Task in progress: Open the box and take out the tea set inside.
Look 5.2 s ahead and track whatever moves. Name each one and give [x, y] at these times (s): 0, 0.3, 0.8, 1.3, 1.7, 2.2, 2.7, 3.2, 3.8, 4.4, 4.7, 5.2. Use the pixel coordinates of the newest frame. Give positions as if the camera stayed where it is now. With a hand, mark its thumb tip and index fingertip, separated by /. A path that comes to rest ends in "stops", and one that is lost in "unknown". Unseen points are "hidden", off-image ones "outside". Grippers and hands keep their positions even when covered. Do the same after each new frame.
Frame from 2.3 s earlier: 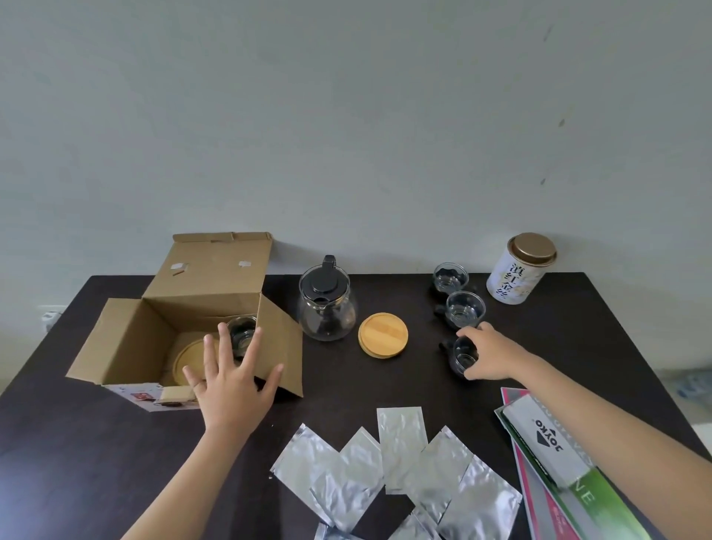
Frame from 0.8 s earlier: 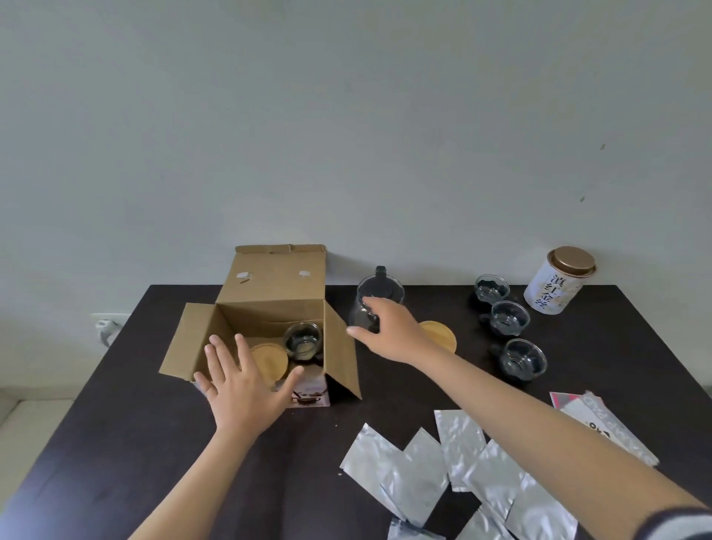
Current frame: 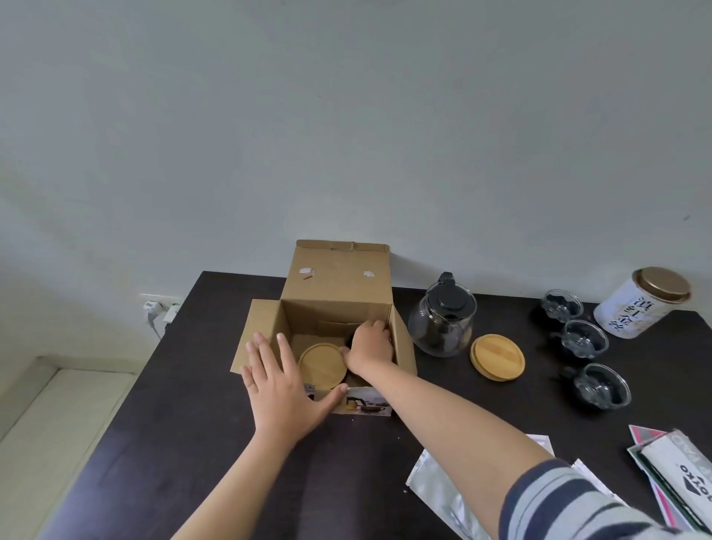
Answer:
glass teacup with black handle: [356, 340] [355, 341] [360, 333] [512, 360] [601, 433] [610, 431] [619, 427] [620, 433] stops
round bamboo coaster: hidden hidden hidden hidden hidden hidden hidden hidden [328, 380] [313, 375] stops
left hand: [347, 385]/[282, 343] [348, 384]/[281, 343] [350, 382]/[278, 341] [393, 374]/[349, 345] [399, 379]/[350, 355] [401, 383]/[353, 356] [399, 383]/[353, 359] [397, 383]/[353, 357] [330, 381]/[260, 353] [338, 395]/[259, 356] [339, 394]/[262, 355] [325, 382]/[262, 353]
right hand: [340, 345]/[368, 324] [338, 343]/[359, 334] [338, 328]/[366, 335] [490, 357]/[523, 362] [575, 425]/[612, 435] [586, 429]/[617, 428] [596, 428]/[623, 425] [565, 402]/[596, 384] [361, 355]/[369, 318] [294, 385]/[331, 343] [300, 392]/[327, 346] [319, 379]/[325, 341]

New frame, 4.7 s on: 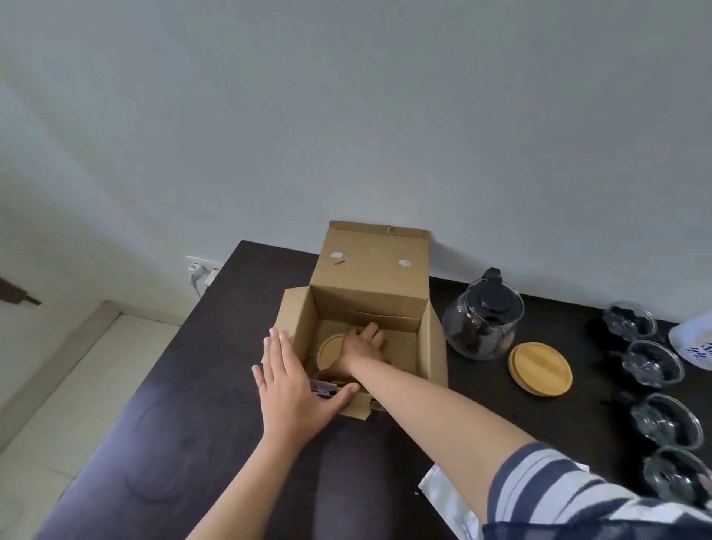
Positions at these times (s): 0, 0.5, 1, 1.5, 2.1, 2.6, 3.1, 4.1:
round bamboo coaster: [336, 353] [342, 352] [342, 350] [369, 329] [547, 400] [553, 433] [560, 328] [546, 317]
round bamboo coaster: [335, 357] [340, 357] [340, 355] [366, 335] [542, 406] [548, 438] [558, 333] [544, 322]
left hand: [358, 386]/[285, 334] [345, 371]/[286, 331] [345, 371]/[287, 334] [351, 377]/[289, 335] [424, 379]/[365, 330] [421, 380]/[363, 340] [420, 380]/[367, 343] [419, 379]/[369, 347]
right hand: [321, 373]/[354, 330] [342, 363]/[352, 325] [341, 362]/[356, 323] [340, 341]/[386, 299] [502, 407]/[551, 369] [514, 433]/[574, 412] [527, 333]/[583, 314] [543, 311]/[578, 308]

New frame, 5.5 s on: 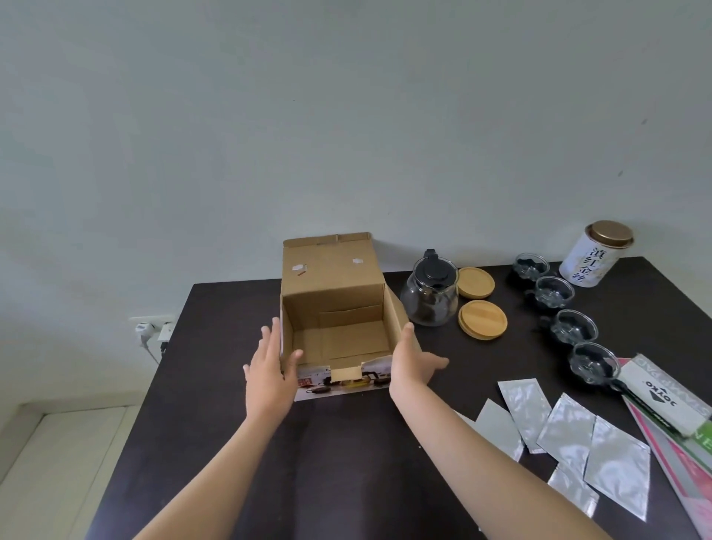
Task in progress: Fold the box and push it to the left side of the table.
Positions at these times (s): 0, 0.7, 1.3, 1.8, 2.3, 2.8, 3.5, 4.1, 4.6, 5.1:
red cardboard tea set box: [338, 331] [320, 339] [317, 342] [324, 337] [324, 332] [331, 329] [327, 337] [331, 347] stops
left hand: [297, 348]/[274, 318] [291, 364]/[269, 331] [288, 361]/[267, 329] [293, 356]/[277, 329] [306, 351]/[277, 324] [305, 352]/[275, 325] [306, 351]/[294, 336] [306, 371]/[266, 340] [299, 371]/[268, 337] [299, 367]/[260, 338]
right hand: [409, 329]/[444, 358] [379, 343]/[422, 348] [364, 351]/[421, 329] [348, 363]/[355, 337] [356, 350]/[361, 338] [365, 264]/[367, 274] [373, 269]/[355, 288] [359, 322]/[363, 297] [369, 356]/[369, 327] [371, 359]/[368, 336]

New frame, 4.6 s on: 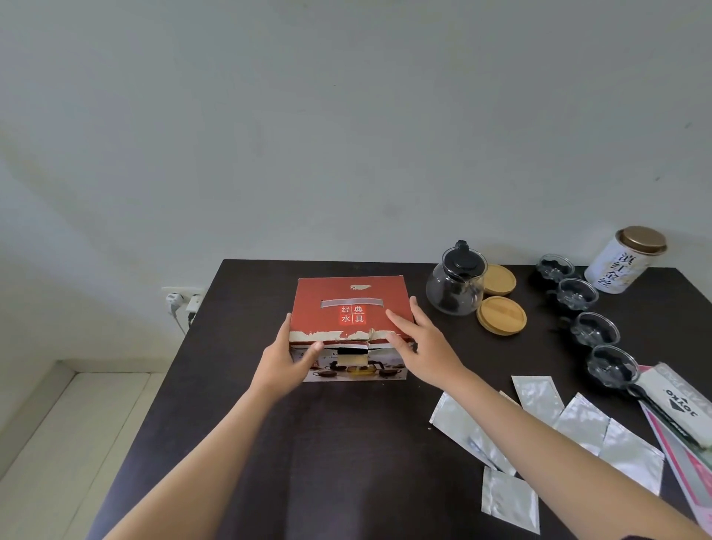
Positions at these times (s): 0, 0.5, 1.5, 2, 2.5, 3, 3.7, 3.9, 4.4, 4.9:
red cardboard tea set box: [352, 326] [351, 324] [351, 324] [351, 324] [351, 323] [351, 324] [358, 305] [365, 282] [368, 260] [367, 260]
left hand: [321, 342]/[293, 310] [321, 339]/[286, 310] [322, 340]/[318, 316] [322, 341]/[318, 316] [322, 341]/[318, 316] [323, 341]/[319, 317] [327, 318]/[309, 306] [339, 290]/[320, 283] [343, 265]/[324, 257] [343, 265]/[308, 266]
right hand: [388, 335]/[389, 308] [390, 337]/[387, 318] [368, 358]/[369, 339] [368, 362]/[367, 356] [366, 353]/[368, 346] [362, 343]/[399, 306] [374, 315]/[398, 295] [380, 287]/[404, 273] [382, 263]/[405, 250] [383, 262]/[412, 251]

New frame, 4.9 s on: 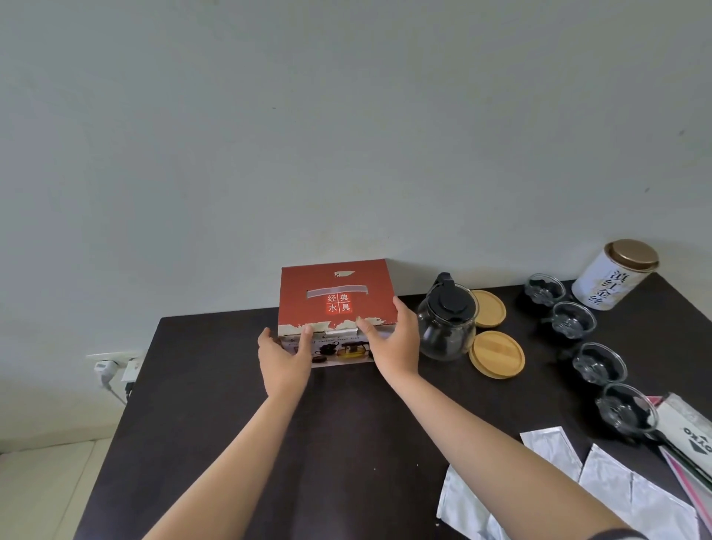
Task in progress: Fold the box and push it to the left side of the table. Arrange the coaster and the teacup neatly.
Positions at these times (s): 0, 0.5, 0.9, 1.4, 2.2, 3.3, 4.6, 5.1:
round bamboo coaster: [497, 353] [497, 353] [497, 353] [493, 351] [509, 346] [548, 358] stops
round bamboo coaster: [487, 307] [487, 307] [487, 307] [487, 307] [487, 307] [487, 307] [469, 309] [507, 305]
left hand: [309, 326]/[266, 327] [344, 379]/[289, 370] [444, 420]/[398, 385] [476, 400]/[425, 376] [472, 402]/[423, 378] stops
right hand: [359, 318]/[391, 296] [405, 361]/[424, 332] [490, 391]/[500, 368] [481, 374]/[502, 327] [503, 373]/[506, 330] [528, 349]/[520, 328] [466, 331]/[460, 293] [510, 330]/[490, 291]

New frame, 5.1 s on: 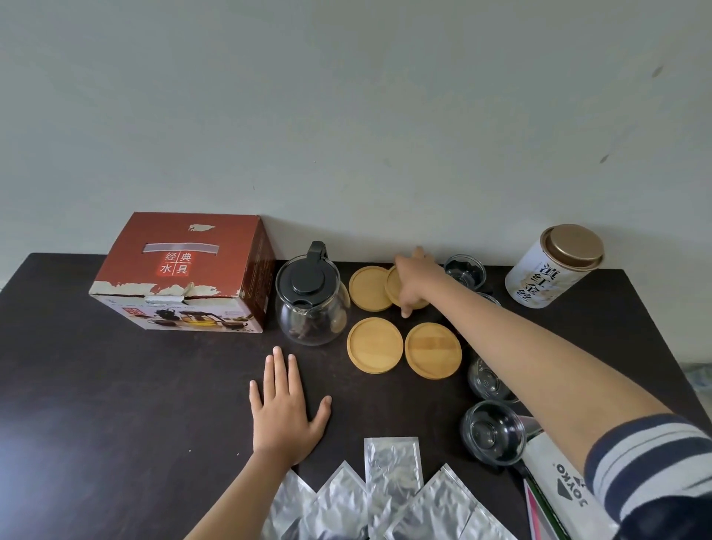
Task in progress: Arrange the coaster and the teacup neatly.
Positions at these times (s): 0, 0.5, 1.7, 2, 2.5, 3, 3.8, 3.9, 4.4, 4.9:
glass teacup with black handle: [489, 301] [489, 301] [489, 301] [489, 301] [489, 301] [489, 301] [489, 301] [489, 301] [472, 323] [465, 287]
glass teacup with black handle: [464, 273] [464, 273] [468, 271] [467, 271] [441, 276] [374, 292] [371, 282] stops
round bamboo coaster: [406, 287] [419, 291] stops
right hand: [403, 318]/[400, 267] [419, 323]/[416, 269] [449, 286]/[476, 258] [451, 284]/[475, 263] [412, 273]/[446, 257] [352, 267]/[382, 266] [358, 246]/[395, 245] [387, 249]/[415, 245] [449, 327]/[477, 286] [462, 300]/[465, 262]

